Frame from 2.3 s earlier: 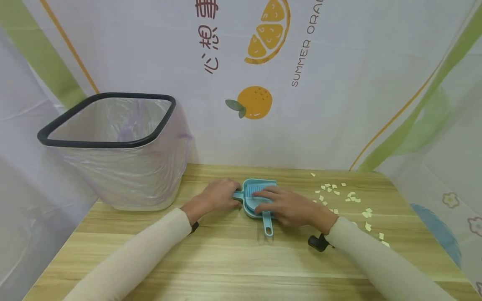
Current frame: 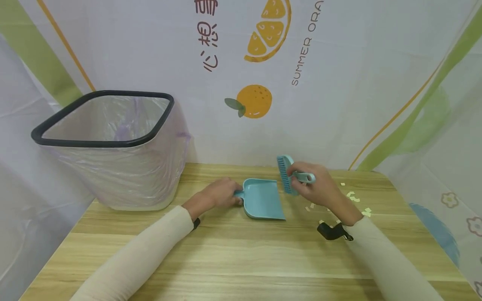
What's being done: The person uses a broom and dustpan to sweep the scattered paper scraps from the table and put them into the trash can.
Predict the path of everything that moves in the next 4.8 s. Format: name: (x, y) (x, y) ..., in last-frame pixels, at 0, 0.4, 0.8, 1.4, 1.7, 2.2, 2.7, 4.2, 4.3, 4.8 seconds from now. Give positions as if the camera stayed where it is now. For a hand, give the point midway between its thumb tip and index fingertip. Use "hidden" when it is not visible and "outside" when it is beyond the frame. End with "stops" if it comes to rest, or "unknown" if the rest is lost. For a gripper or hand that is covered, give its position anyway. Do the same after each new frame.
small light blue hand broom: (291, 175) (312, 177) (331, 183) (349, 208) (341, 211) (326, 201) (334, 202) (334, 204) (330, 204) (314, 200)
pile of pale yellow paper scraps: hidden (321, 208) (321, 208) (321, 208) (323, 207) (315, 207) (314, 206) (312, 205) (311, 203) (302, 202)
right hand: (289, 178) (309, 178) (328, 179) (343, 197) (336, 199) (323, 190) (330, 192) (321, 195) (320, 195) (310, 190)

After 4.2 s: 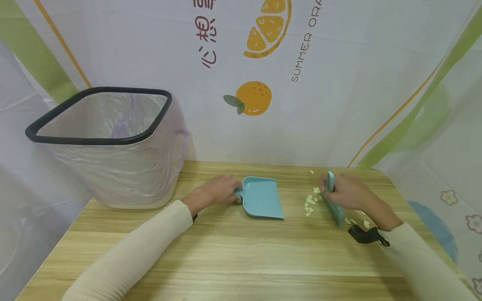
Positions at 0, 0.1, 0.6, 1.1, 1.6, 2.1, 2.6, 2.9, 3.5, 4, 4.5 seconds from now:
small light blue hand broom: (334, 201) (330, 202) (314, 198) (313, 198) (311, 191) (318, 198) (308, 197) (301, 195) (301, 195) (294, 194) (284, 191)
pile of pale yellow paper scraps: (311, 202) (311, 201) (301, 200) (299, 199) (299, 197) (298, 198) (296, 198) (289, 197) (290, 197) (287, 197) (277, 197)
right hand: (321, 193) (319, 193) (310, 188) (311, 190) (310, 180) (308, 188) (296, 186) (292, 183) (292, 183) (283, 182) (275, 182)

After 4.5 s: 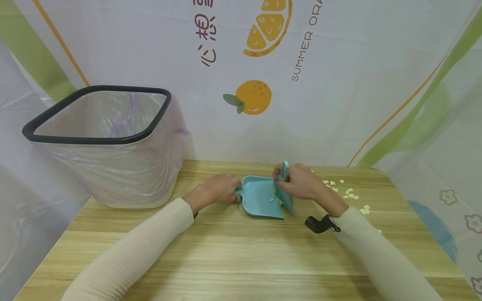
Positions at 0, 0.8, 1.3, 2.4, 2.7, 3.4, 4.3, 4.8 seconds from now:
small light blue hand broom: (284, 191) (288, 187) (278, 188) (282, 191) (276, 189) (270, 188) (297, 192) (294, 194)
pile of pale yellow paper scraps: (277, 196) (267, 197) (267, 197) (267, 197) (264, 196) (257, 195) stops
right hand: (275, 182) (280, 177) (268, 179) (274, 180) (268, 179) (264, 177) (291, 182) (288, 182)

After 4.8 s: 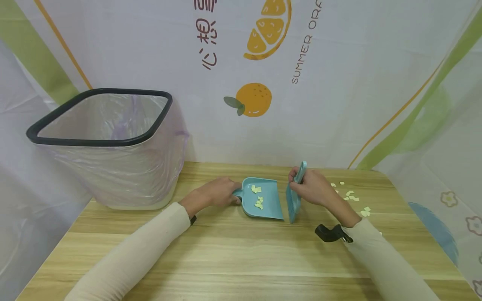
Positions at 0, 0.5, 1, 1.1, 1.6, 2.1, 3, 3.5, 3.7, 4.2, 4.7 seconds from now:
light blue dustpan: (261, 198) (260, 192) (258, 184) (259, 182) (260, 178) (260, 170) (246, 140) (205, 123) (186, 119) (153, 113) (105, 107)
pile of pale yellow paper scraps: (258, 196) (257, 192) (255, 183) (256, 181) (257, 178) (257, 170) (242, 140) (203, 124) (185, 121) (153, 115) (106, 108)
left hand: (236, 200) (235, 193) (233, 185) (232, 183) (231, 180) (228, 172) (207, 143) (167, 129) (146, 128) (112, 121) (60, 113)

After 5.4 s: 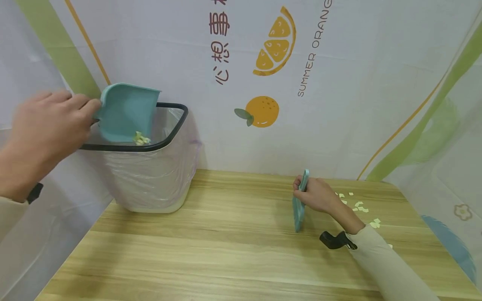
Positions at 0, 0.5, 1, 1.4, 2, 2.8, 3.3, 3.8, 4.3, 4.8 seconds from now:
light blue dustpan: (127, 113) (131, 113) (123, 107) (134, 107) (170, 112) (219, 128) (240, 151) (250, 175) (254, 190) (257, 203)
left hand: (82, 110) (81, 104) (80, 123) (90, 126) (125, 130) (180, 139) (204, 158) (216, 179) (223, 192) (229, 204)

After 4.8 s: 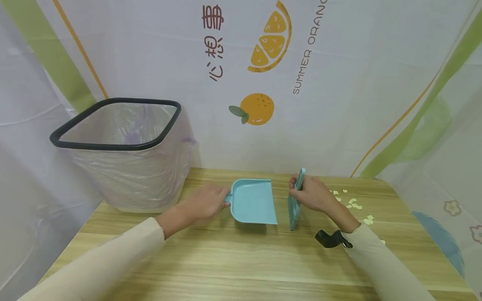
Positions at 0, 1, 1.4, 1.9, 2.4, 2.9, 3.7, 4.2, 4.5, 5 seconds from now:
light blue dustpan: (252, 201) (257, 209) stops
small light blue hand broom: (295, 202) (295, 201) (295, 202) (295, 201) (313, 187) (342, 185) (332, 177) (323, 183) (317, 189) (321, 195)
left hand: (224, 203) (231, 207) stops
right hand: (289, 191) (289, 190) (289, 190) (289, 190) (306, 177) (332, 176) (329, 182) (320, 189) (313, 197) (316, 199)

